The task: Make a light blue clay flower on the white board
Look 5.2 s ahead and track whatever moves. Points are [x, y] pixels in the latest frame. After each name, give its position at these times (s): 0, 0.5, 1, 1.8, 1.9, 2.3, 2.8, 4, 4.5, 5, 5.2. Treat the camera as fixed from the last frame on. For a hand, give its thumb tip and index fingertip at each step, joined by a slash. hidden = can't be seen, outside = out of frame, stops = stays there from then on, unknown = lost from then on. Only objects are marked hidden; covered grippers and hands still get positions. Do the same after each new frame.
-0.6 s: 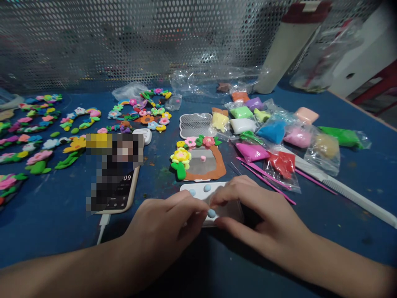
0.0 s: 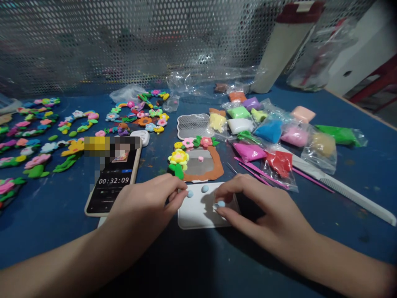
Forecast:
bag of white clay: [240, 126] [240, 126] [240, 126] [240, 126] [240, 126] [240, 126] [240, 126] [240, 126] [240, 126] [240, 124] [242, 98]
light blue clay ball: [221, 204] [219, 206] [223, 202] [239, 191] [237, 192] [231, 198] [222, 209] [210, 213] stops
light blue clay ball: [190, 194] [192, 201] [194, 200] [192, 200] hidden hidden hidden [195, 198] [194, 202] stops
left hand: [181, 192]/[182, 193] [185, 205]/[188, 208] [191, 204]/[182, 223] [194, 200]/[197, 202] [192, 196]/[199, 199] [195, 198]/[200, 203] [196, 205]/[197, 208] [190, 203]/[199, 195] [192, 196]/[191, 199] [214, 172]/[201, 191] [218, 111]/[212, 106]
right hand: [223, 206]/[216, 202] [224, 205]/[217, 205] [221, 205]/[217, 210] [233, 190]/[229, 191] [235, 189]/[226, 189] [226, 202]/[225, 207] [222, 217]/[219, 220] [216, 220]/[209, 211] [292, 128]/[289, 120] [254, 128]/[242, 127] [249, 112]/[241, 106]

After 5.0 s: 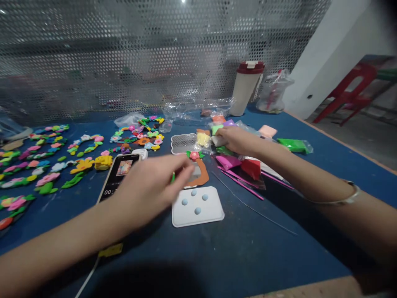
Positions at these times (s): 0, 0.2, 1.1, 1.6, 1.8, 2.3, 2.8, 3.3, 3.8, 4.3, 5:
bag of white clay: [219, 140] [216, 122] [202, 150] [197, 164] [195, 163] [195, 148] [202, 147] [191, 150] [191, 151] stops
left hand: [190, 167]/[184, 180] [189, 135]/[187, 131] [194, 137]/[185, 139] [205, 158]/[208, 162] [203, 154]/[208, 162] [193, 136]/[186, 151] [210, 163]/[208, 132] [200, 156]/[189, 149] [203, 161]/[192, 149] [202, 161]/[192, 147] [201, 164]/[194, 150]
right hand: [227, 142]/[219, 142] [218, 132]/[214, 128] [199, 139]/[206, 150] [191, 147]/[208, 156] [197, 144]/[207, 156] [202, 132]/[216, 146] [207, 145]/[213, 144] [198, 150]/[196, 144] [199, 150]/[201, 150] [209, 144]/[210, 142] [199, 158]/[201, 159]

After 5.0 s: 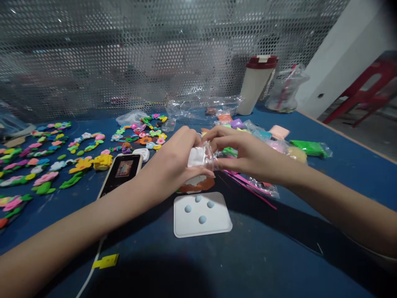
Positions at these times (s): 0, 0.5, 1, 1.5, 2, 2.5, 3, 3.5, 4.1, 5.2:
bag of white clay: [198, 156] [199, 156] [197, 154] [199, 156] [197, 159] [189, 145] [189, 147] [191, 149] [194, 156] [193, 156]
left hand: [209, 170]/[201, 154] [207, 167]/[201, 149] [208, 166]/[201, 148] [210, 170]/[204, 150] [213, 175]/[203, 159] [205, 158]/[195, 146] [203, 158]/[195, 148] [204, 163]/[197, 150] [207, 170]/[201, 155] [204, 171]/[197, 155]
right hand: [207, 164]/[209, 164] [221, 130]/[218, 141] [212, 151]/[209, 149] [209, 165]/[213, 165] [214, 176]/[218, 179] [220, 136]/[220, 143] [217, 139]/[221, 141] [214, 145]/[219, 149] [210, 163]/[208, 167] [224, 132]/[231, 139]

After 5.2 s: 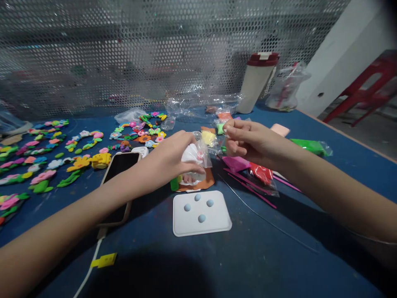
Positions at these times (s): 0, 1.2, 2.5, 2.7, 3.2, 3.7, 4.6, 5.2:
bag of white clay: [192, 155] [191, 151] [183, 142] [186, 146] [188, 149] [190, 150] [198, 159] [189, 143]
small piece of white clay: hidden hidden [214, 155] [216, 150] [211, 147] [209, 152] [213, 142] [216, 136]
left hand: [203, 170]/[196, 153] [200, 163]/[193, 150] [190, 155]/[187, 141] [196, 160]/[191, 146] [197, 162]/[193, 148] [198, 163]/[195, 149] [206, 170]/[202, 162] [199, 155]/[193, 143]
right hand: [224, 130]/[232, 137] [217, 136]/[217, 142] [206, 162]/[214, 153] [208, 154]/[218, 151] [210, 151]/[210, 148] [208, 154]/[211, 154] [206, 158]/[206, 164] [215, 138]/[220, 137]

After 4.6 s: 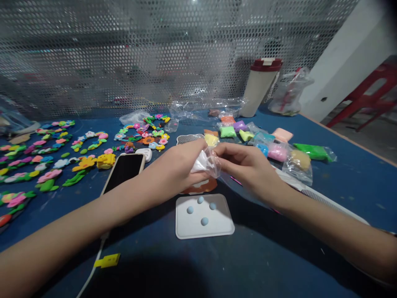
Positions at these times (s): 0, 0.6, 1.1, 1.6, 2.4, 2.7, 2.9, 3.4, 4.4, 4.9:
bag of white clay: [203, 162] [194, 146] [194, 146] [194, 147] [194, 148] [195, 148] [194, 141] [203, 149] [208, 166] [213, 164]
left hand: [210, 173]/[206, 165] [203, 158]/[198, 146] [204, 158]/[198, 146] [204, 159]/[198, 147] [203, 159]/[199, 147] [204, 158]/[200, 145] [207, 154]/[200, 138] [219, 160]/[211, 148] [213, 148]/[213, 159] [212, 141]/[206, 150]
right hand: [211, 161]/[211, 167] [220, 141]/[225, 141] [218, 146]/[221, 149] [218, 146]/[216, 151] [215, 149]/[220, 155] [217, 151]/[216, 154] [217, 148]/[210, 150] [219, 145]/[221, 155] [217, 148]/[220, 158] [221, 142]/[224, 153]

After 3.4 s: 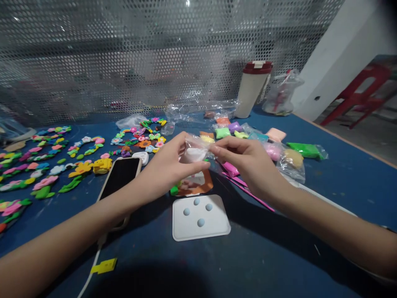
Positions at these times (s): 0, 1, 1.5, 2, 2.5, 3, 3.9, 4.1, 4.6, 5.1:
bag of white clay: [195, 151] [200, 169] [205, 166] [203, 173] [227, 141] [227, 141] [227, 141] [227, 141] [227, 141] hidden
bag of blue clay: [259, 138] [259, 138] [259, 138] [259, 138] [259, 138] [259, 138] [206, 159] [211, 158] [211, 170] [211, 164]
left hand: [211, 162]/[203, 151] [205, 150]/[205, 161] [203, 144]/[198, 153] [207, 152]/[203, 161] [193, 132]/[196, 136] [203, 150]/[206, 159] [205, 145]/[213, 153] [204, 146]/[199, 145] [218, 164]/[212, 181] [230, 183]/[215, 143]
right hand: [210, 148]/[212, 157] [208, 151]/[212, 160] [211, 145]/[215, 155] [208, 152]/[214, 163] [241, 123]/[248, 137] [256, 136]/[260, 139] [225, 155]/[225, 163] [218, 155]/[228, 164] [213, 165]/[224, 173] [225, 158]/[244, 166]

